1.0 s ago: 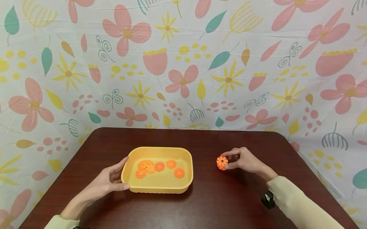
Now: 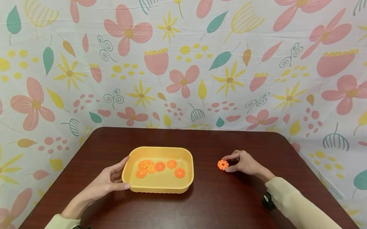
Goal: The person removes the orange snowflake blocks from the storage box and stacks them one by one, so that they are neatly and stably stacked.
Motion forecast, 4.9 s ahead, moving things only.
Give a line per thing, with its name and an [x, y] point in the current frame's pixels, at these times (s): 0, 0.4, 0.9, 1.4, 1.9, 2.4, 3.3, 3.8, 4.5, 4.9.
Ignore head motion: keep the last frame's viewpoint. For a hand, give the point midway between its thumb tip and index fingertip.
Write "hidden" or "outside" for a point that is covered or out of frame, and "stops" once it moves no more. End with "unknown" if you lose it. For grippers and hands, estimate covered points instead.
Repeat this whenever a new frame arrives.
right hand: [230, 165] [230, 165] [230, 166] [230, 166] [226, 164] [206, 162] [175, 167] [169, 168] [165, 169] [165, 169]

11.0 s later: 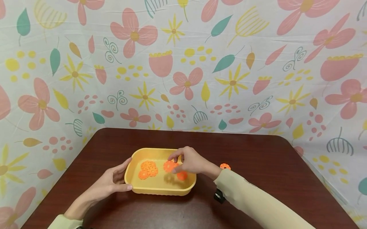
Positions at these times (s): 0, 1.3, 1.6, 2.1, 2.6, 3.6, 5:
orange snowflake block: [169, 167] [201, 164] [211, 162] [220, 163] [225, 165] [227, 168] [226, 168]
right hand: [176, 167] [207, 165] [217, 164] [226, 165] [231, 166] stops

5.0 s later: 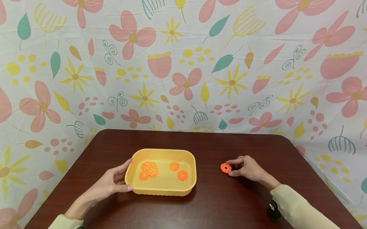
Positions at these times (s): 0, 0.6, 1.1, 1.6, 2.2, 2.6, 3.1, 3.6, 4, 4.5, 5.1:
right hand: [233, 168] [233, 168] [230, 165] [216, 164] [195, 163] [180, 167] [168, 172] [161, 173] [159, 172] [161, 177] [162, 178]

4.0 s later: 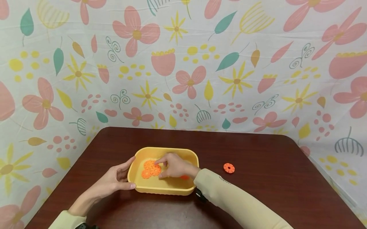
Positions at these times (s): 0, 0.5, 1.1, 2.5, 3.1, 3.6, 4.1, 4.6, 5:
orange snowflake block: [155, 170] [156, 176] [157, 177] [157, 176] [157, 175] [158, 176] [161, 176] [167, 174] [175, 172]
right hand: [162, 171] [164, 176] [165, 177] [164, 177] [164, 176] [165, 175] [169, 175] [174, 175] [182, 171]

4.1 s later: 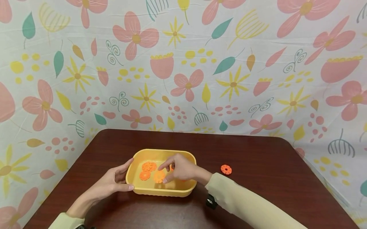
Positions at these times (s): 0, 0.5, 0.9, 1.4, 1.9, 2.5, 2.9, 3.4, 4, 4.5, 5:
orange snowflake block: [159, 177] [165, 175] [173, 173] [187, 169] [201, 164] [219, 164] [227, 166] stops
right hand: [167, 177] [172, 176] [180, 173] [194, 169] [208, 165] [226, 164] [234, 166] [235, 169] stops

